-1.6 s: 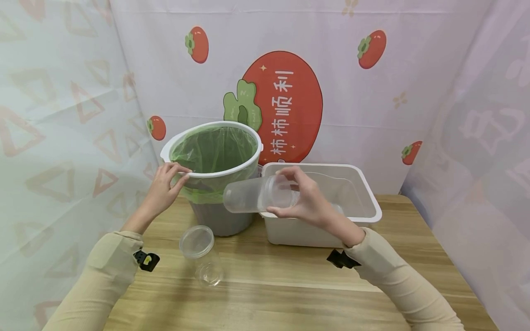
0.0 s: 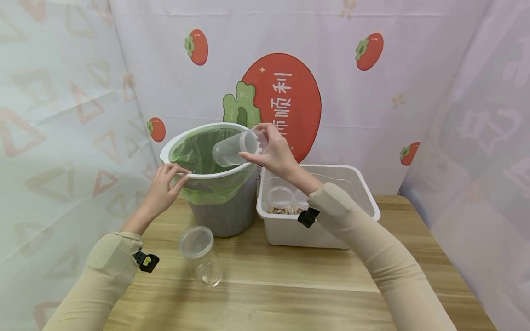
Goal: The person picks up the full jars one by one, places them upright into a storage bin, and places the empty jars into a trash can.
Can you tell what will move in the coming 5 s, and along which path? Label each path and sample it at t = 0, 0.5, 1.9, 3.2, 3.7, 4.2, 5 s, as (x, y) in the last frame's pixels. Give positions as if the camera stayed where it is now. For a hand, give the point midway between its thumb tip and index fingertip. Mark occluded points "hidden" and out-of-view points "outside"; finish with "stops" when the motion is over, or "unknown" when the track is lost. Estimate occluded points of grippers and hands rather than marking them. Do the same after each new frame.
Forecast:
right hand: (248, 142) (240, 137) (232, 157) (212, 210) (203, 228) (196, 241) (190, 250)

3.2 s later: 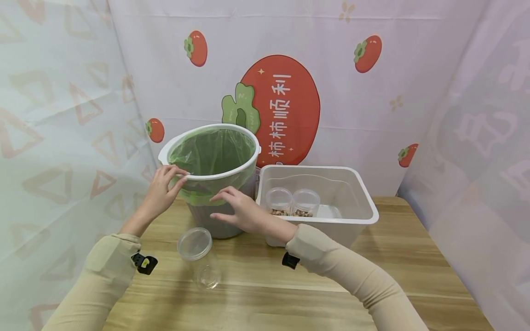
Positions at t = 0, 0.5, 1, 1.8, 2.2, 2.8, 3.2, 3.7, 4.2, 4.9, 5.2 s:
tall clear empty plastic jar with lid: (201, 259) (201, 259) (201, 259) (201, 260) (201, 259) (203, 259) (210, 256) (223, 248) (232, 235) (250, 215) (254, 202)
right hand: (210, 211) (202, 229) (194, 242) (188, 252) (187, 254) (191, 253) (199, 248) (213, 238) (229, 225) (255, 199) (269, 183)

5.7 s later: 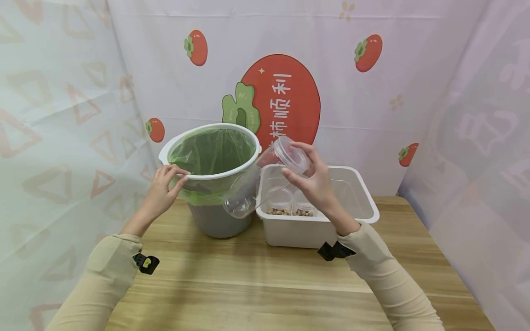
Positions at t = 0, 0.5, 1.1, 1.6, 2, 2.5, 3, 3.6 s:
tall clear empty plastic jar with lid: (264, 180) (263, 153) (256, 136) (244, 140) (237, 146) (233, 154) hidden hidden
right hand: (287, 158) (293, 135) (280, 119) (260, 122) (248, 129) (240, 138) (253, 155) (279, 184)

